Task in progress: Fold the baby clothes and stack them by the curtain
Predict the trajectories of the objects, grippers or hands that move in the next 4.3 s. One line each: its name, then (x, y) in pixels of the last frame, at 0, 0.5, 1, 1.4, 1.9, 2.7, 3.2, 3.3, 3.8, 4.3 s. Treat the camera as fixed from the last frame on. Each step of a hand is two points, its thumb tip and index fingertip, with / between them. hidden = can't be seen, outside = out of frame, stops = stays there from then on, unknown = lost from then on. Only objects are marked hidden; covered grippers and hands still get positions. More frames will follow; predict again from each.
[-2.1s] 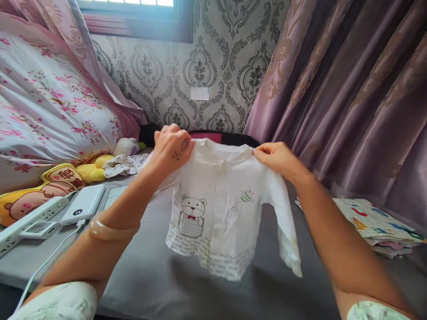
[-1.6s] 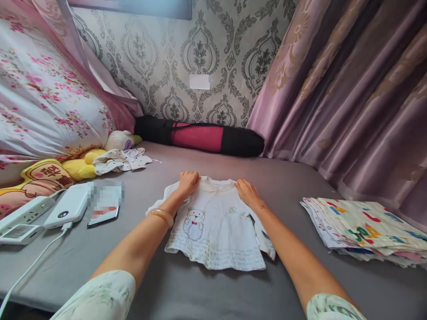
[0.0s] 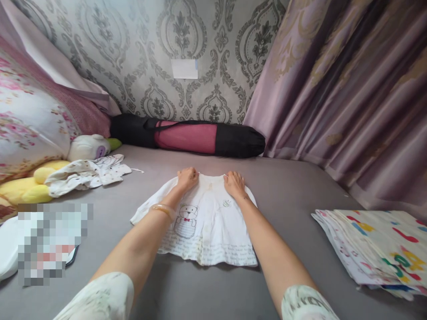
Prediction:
left hand: (197, 173)/(196, 174) (202, 178)/(199, 173) (231, 202)/(230, 197) (235, 204)/(231, 192) (236, 205)/(233, 193) (234, 190)/(240, 186) (236, 182)/(236, 183) (235, 182)/(236, 182) (234, 181)/(235, 181) (247, 193)/(244, 189)
right hand: (226, 176)/(227, 177) (245, 178)/(242, 179) (256, 223)/(260, 219) (283, 206)/(274, 199) (298, 210)/(297, 214) (296, 203)/(297, 204) (302, 206)/(302, 206) (299, 206)/(299, 208) (294, 207)/(295, 206) (253, 200)/(250, 193)

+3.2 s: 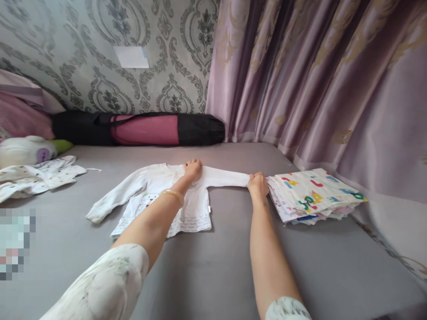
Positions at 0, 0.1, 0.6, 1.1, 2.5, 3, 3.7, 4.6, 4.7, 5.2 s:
left hand: (200, 166)/(201, 167) (199, 166)/(201, 167) (198, 165)/(200, 165) (209, 174)/(208, 171) (126, 186)/(131, 180) (106, 197)/(105, 201) (86, 191)/(84, 195) (82, 182)/(83, 183) (82, 182)/(82, 183) (85, 186)/(91, 182)
right hand: (253, 176)/(255, 177) (251, 177)/(253, 178) (247, 179)/(250, 178) (213, 178)/(212, 173) (176, 170)/(186, 163) (151, 176)/(156, 168) (147, 173)/(156, 165) (143, 175)/(149, 166) (143, 175)/(149, 167) (128, 179)/(133, 172)

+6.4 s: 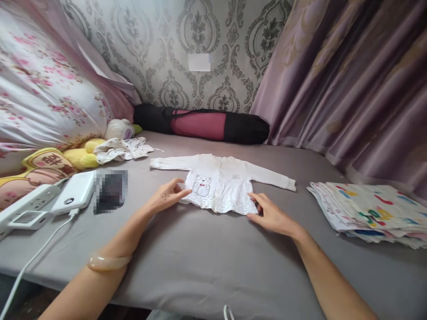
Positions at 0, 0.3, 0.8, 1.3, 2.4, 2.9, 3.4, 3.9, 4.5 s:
left hand: (189, 192)/(186, 184) (187, 200)/(189, 186) (184, 197)/(187, 189) unknown
right hand: (250, 213)/(247, 195) (256, 213)/(247, 197) (255, 210)/(248, 196) (263, 212)/(249, 203) (234, 185)/(231, 178) (226, 185)/(226, 174) (222, 209)/(221, 193) (222, 221)/(215, 217) (221, 200)/(220, 205)

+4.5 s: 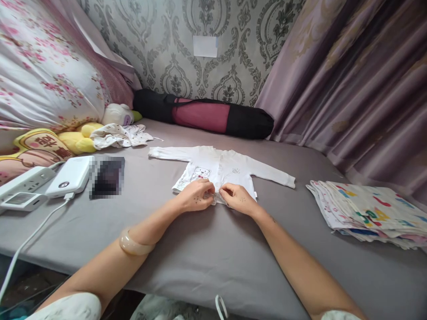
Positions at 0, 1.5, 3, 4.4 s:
left hand: (212, 197)/(213, 196) (184, 181)/(179, 181) (183, 182)/(175, 186) (210, 169)/(204, 174)
right hand: (221, 192)/(219, 197) (191, 180)/(192, 173) (166, 217)/(175, 197) (284, 176)/(285, 174)

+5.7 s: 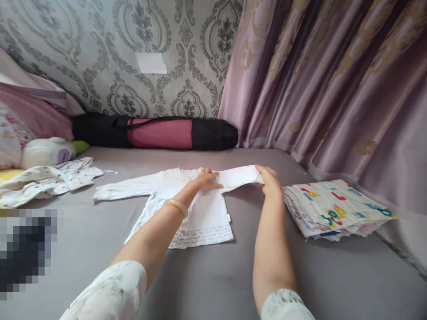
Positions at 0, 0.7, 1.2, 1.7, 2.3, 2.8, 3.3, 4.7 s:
left hand: (222, 187)/(219, 175) (225, 191)/(221, 173) (191, 172)/(190, 174) (184, 171)/(184, 173) (183, 177)/(188, 171) (175, 179)/(180, 173) (174, 182)/(181, 175) (171, 182)/(176, 176)

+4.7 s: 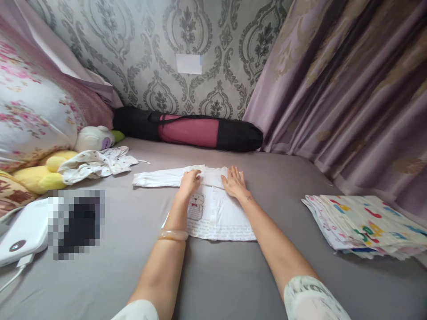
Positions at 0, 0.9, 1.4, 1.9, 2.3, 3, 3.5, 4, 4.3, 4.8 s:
left hand: (197, 178)/(202, 173) (189, 177)/(194, 172) (182, 175)/(187, 171) (178, 172)/(182, 170) (165, 173)/(165, 171) (154, 175)/(137, 176) (150, 177)/(134, 173) (152, 172)/(143, 163) (147, 164)/(139, 163) (149, 154)/(143, 154)
right hand: (222, 176)/(228, 169) (200, 183)/(202, 174) (193, 181)/(197, 172) (191, 174)/(194, 167) (191, 174)/(192, 168) (212, 174)/(220, 168) (217, 172)/(222, 166) (219, 173)/(220, 167) (193, 174)/(191, 174) (183, 175)/(188, 168)

